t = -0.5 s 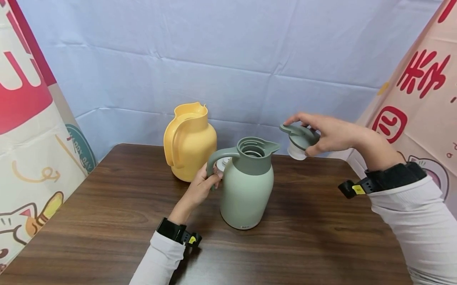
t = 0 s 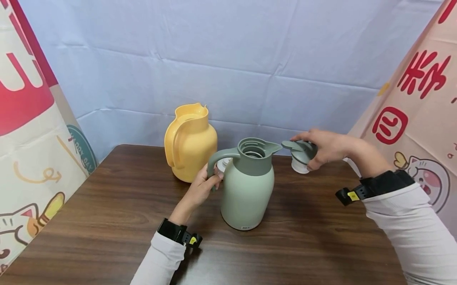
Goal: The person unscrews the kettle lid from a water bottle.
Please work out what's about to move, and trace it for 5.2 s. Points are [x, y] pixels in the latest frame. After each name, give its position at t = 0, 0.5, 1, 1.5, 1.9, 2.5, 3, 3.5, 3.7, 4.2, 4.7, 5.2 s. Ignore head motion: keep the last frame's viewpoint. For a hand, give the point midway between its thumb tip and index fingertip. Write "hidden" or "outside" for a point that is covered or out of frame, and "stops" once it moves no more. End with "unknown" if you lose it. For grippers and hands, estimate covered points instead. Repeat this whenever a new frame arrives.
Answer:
green and white kettle lid: [302, 156] [297, 167] [292, 180] [288, 189] [293, 198] [289, 203] [286, 201] [283, 208] [283, 208] [286, 210] [285, 215] [285, 214]
right hand: [303, 155] [299, 167] [293, 180] [293, 189] [297, 188] [294, 190] [299, 202] [294, 208] [291, 208] [292, 210] [293, 217] [291, 215]

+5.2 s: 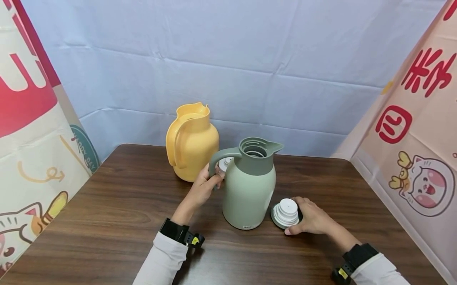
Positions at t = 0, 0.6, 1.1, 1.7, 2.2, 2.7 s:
green thermos kettle: [249, 186] [249, 186] [264, 175] [276, 160] [280, 152] [279, 151]
green and white kettle lid: [286, 214] [288, 210] [297, 195] [299, 182] [301, 175] [301, 173]
left hand: [226, 177] [225, 173] [242, 168] [263, 156] [274, 155] [274, 153]
right hand: [293, 215] [294, 209] [304, 197] [306, 184] [307, 178] [307, 175]

